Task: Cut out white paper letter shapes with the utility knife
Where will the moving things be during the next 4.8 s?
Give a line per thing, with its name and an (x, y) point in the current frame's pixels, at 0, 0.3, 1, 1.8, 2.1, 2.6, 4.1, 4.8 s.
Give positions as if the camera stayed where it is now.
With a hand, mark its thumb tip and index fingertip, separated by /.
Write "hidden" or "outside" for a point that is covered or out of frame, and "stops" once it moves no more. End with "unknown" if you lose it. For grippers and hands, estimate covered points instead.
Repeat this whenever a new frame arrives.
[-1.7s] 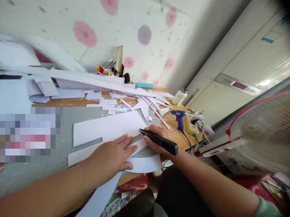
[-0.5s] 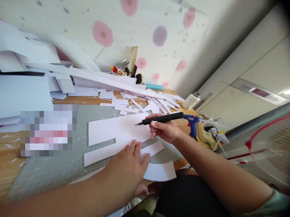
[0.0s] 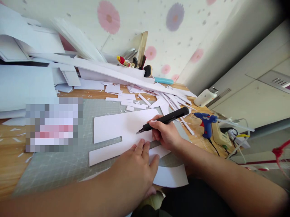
black utility knife: (164, 120) (163, 121) (163, 121) (165, 121) (167, 120) (172, 119) (189, 116) (165, 122)
left hand: (154, 191)/(155, 156) (155, 188)/(155, 155) (154, 187)/(154, 156) (153, 184)/(154, 155) (154, 184)/(154, 155) (154, 182)/(155, 156) (152, 180)/(154, 155) (153, 184)/(154, 155)
right hand: (149, 123)/(152, 124) (148, 124)/(150, 126) (147, 126)/(149, 127) (147, 125)/(153, 127) (151, 124)/(156, 126) (157, 123)/(162, 125) (176, 118)/(180, 119) (149, 122)/(155, 127)

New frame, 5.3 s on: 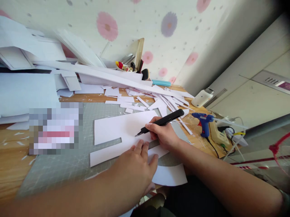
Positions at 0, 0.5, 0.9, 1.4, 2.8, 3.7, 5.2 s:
black utility knife: (160, 122) (161, 122) (166, 120) (181, 115) (155, 107) (144, 110) (130, 110)
left hand: (153, 183)/(154, 154) (153, 183)/(153, 154) (153, 182)/(153, 155) (154, 180)/(153, 156) (155, 183)/(155, 156) (153, 185)/(155, 156) (151, 191)/(155, 154)
right hand: (145, 125)/(151, 128) (144, 126)/(151, 129) (151, 124)/(156, 126) (168, 118)/(173, 121) (140, 113)/(144, 114) (131, 114)/(136, 121) (125, 110)/(128, 117)

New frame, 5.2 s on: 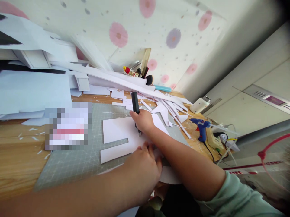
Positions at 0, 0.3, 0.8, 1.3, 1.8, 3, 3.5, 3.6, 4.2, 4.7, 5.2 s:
black utility knife: (136, 112) (135, 112) (140, 111) (161, 121) (160, 119) (162, 121) (166, 119) (167, 118) (174, 118) (164, 120) (165, 120)
left hand: (155, 189)/(158, 155) (155, 185)/(156, 158) (159, 182)/(157, 158) (159, 182)/(157, 156) (158, 182)/(157, 157) (157, 181)/(156, 153) stops
right hand: (131, 112)/(134, 119) (130, 112)/(133, 119) (132, 112)/(137, 117) (147, 137)/(146, 127) (145, 120)/(152, 129) (147, 123)/(151, 126) (152, 121)/(156, 125) (153, 121)/(156, 124) (160, 117)/(164, 125) (149, 121)/(154, 128) (148, 122)/(153, 129)

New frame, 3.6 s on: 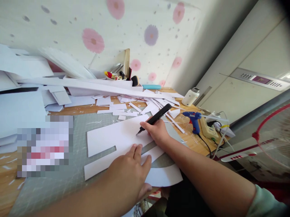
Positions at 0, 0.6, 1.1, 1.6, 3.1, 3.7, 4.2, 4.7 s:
black utility knife: (155, 118) (161, 116) (151, 121) (152, 121) (163, 116) (170, 113) (171, 114) (148, 122)
right hand: (140, 123)/(145, 126) (147, 118)/(153, 125) (134, 125)/(142, 131) (135, 126)/(142, 131) (149, 120)/(154, 124) (157, 117)/(161, 120) (158, 112)/(161, 117) (132, 126)/(139, 130)

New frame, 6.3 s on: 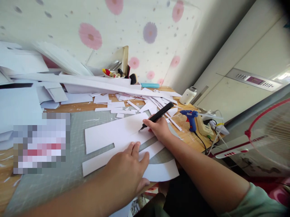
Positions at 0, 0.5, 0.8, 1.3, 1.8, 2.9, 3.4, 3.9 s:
black utility knife: (157, 116) (170, 112) (170, 111) (152, 117) (152, 130) (153, 142) (152, 142) (151, 143)
right hand: (142, 120)/(148, 123) (157, 114)/(162, 118) (158, 114)/(163, 116) (136, 122)/(142, 123) (134, 132)/(137, 130) (132, 138)/(136, 137) (131, 139)/(136, 140) (132, 142)/(136, 143)

